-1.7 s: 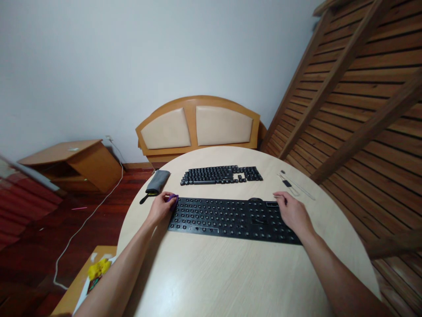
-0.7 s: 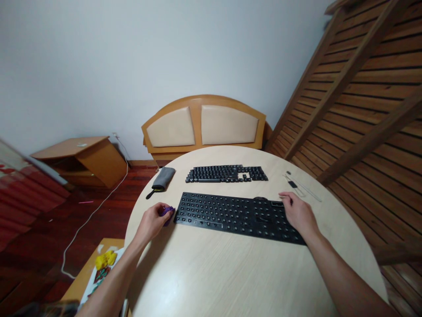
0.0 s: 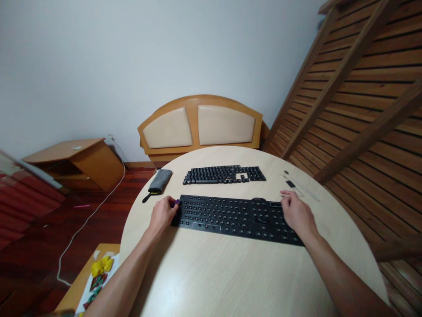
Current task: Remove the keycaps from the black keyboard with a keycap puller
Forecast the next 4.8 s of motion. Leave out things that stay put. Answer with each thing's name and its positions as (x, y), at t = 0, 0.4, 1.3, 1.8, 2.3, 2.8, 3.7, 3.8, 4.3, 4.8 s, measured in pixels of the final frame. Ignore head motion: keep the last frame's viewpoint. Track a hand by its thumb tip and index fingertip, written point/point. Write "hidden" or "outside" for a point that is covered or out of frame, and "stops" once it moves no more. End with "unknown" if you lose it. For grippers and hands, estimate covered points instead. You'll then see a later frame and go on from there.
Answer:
small purple cleaning brush: (177, 203) (171, 210) (175, 213) (169, 216) (168, 219) (183, 220) (186, 233) (181, 234) (237, 240) (216, 235)
left hand: (178, 205)/(176, 205) (174, 211)/(170, 211) (177, 214)/(173, 215) (172, 215)/(170, 216) (170, 217)/(167, 219) (179, 223)/(182, 218) (182, 234)/(190, 233) (175, 235)/(185, 234) (238, 240)/(238, 236) (215, 235)/(216, 238)

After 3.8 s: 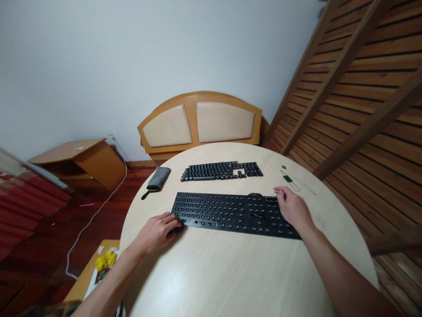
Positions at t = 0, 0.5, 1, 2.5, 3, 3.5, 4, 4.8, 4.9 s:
small purple cleaning brush: (178, 229) (233, 233) (212, 230) hidden hidden hidden hidden hidden hidden
left hand: (172, 230)/(182, 229) (233, 234)/(234, 230) (211, 229)/(212, 233) (259, 242)/(253, 242) (280, 243)/(274, 241) (236, 234)/(236, 237) (304, 248)/(296, 245) (269, 244)/(268, 243) (259, 242)/(259, 240)
right hand: (280, 192)/(274, 191) (279, 192)/(274, 191) (279, 192)/(273, 191) (279, 193)/(273, 191) (275, 191)/(273, 200) (273, 192)/(272, 201) (273, 197)/(268, 198) (271, 200)/(267, 198) (270, 200)/(267, 198)

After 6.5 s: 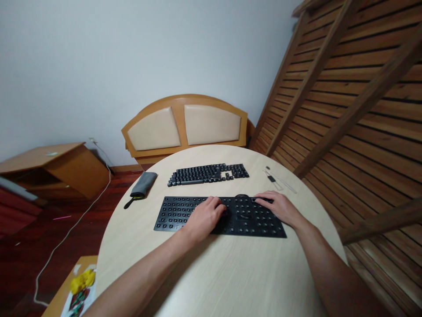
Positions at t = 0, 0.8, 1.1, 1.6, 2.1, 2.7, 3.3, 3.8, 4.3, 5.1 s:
left hand: (222, 212)/(224, 211) (216, 216)/(218, 216) (195, 213)/(199, 214) (224, 205)/(226, 204) (228, 208)/(229, 210) (199, 207)/(203, 210) (156, 204)/(162, 206) (233, 206)/(235, 204) (246, 202)/(247, 203) (192, 200)/(195, 203)

